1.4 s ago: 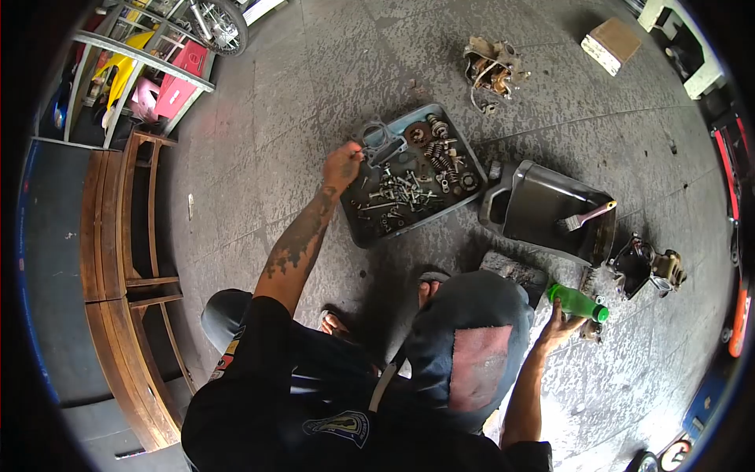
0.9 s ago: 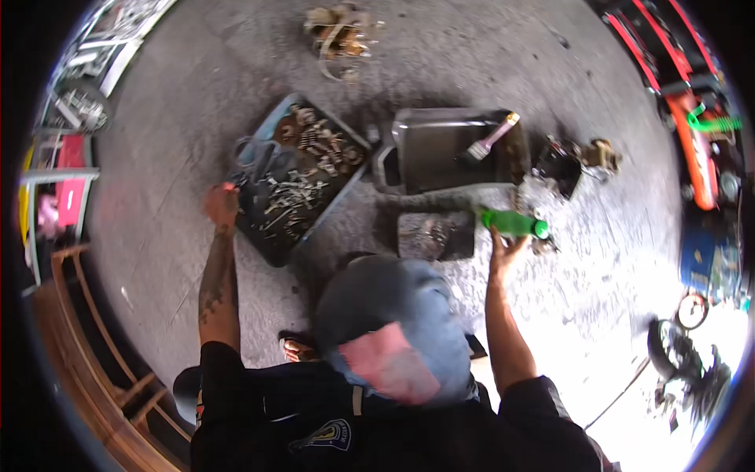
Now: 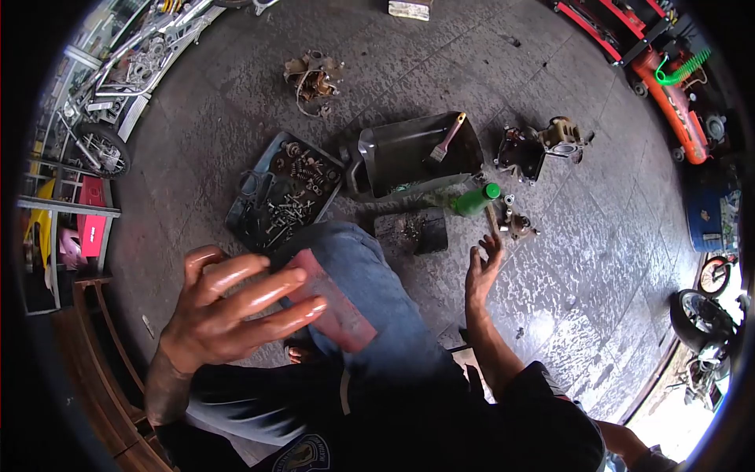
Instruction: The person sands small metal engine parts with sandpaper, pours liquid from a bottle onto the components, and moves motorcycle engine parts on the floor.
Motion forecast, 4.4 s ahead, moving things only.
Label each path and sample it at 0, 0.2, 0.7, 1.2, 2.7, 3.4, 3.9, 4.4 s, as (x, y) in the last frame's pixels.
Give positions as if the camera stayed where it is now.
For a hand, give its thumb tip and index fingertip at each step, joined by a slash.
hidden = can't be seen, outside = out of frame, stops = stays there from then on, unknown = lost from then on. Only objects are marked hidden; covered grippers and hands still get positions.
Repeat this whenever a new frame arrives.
green plastic bottle: (473, 201) (473, 201) (473, 201) (473, 201) (474, 182) (457, 109) stops
reddish sandpaper sheet: (332, 303) (332, 317) (331, 347) (152, 279) (266, 305) (264, 279) (264, 263) (269, 259)
left hand: (287, 316)/(300, 300) (298, 312)/(317, 307) (286, 344)/(289, 338) (147, 296)/(143, 288) (263, 315)/(263, 312) (262, 292)/(258, 286) (264, 274)/(257, 269) (262, 260)/(255, 254)
right hand: (474, 250)/(497, 233) (474, 251)/(493, 234) (477, 261)/(494, 244) (439, 218)/(441, 210) (487, 165)/(487, 149) (470, 95)/(481, 68) (453, 293)/(470, 271) (484, 315)/(499, 297)

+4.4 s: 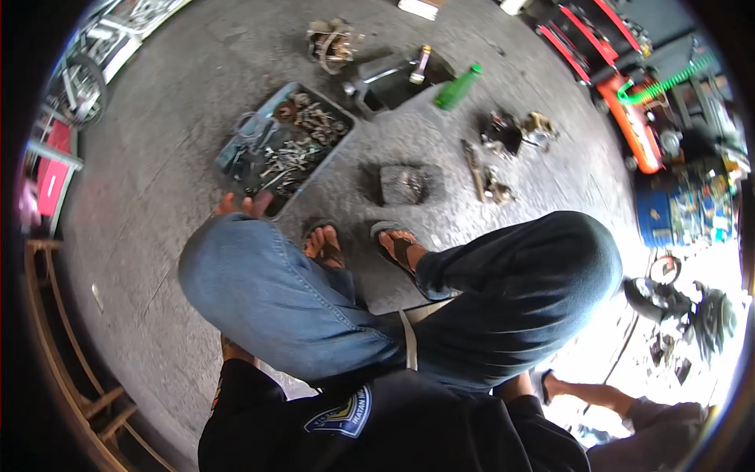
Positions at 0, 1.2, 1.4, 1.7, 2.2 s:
left hand: (252, 204)/(244, 199) (343, 193)/(340, 184) (378, 181)/(367, 177) (389, 182)/(381, 180) (411, 149)/(413, 166)
right hand: (490, 251)/(500, 237) (519, 174)/(520, 173) (518, 155)/(521, 159) (508, 143)/(514, 153) (519, 137)/(522, 139)

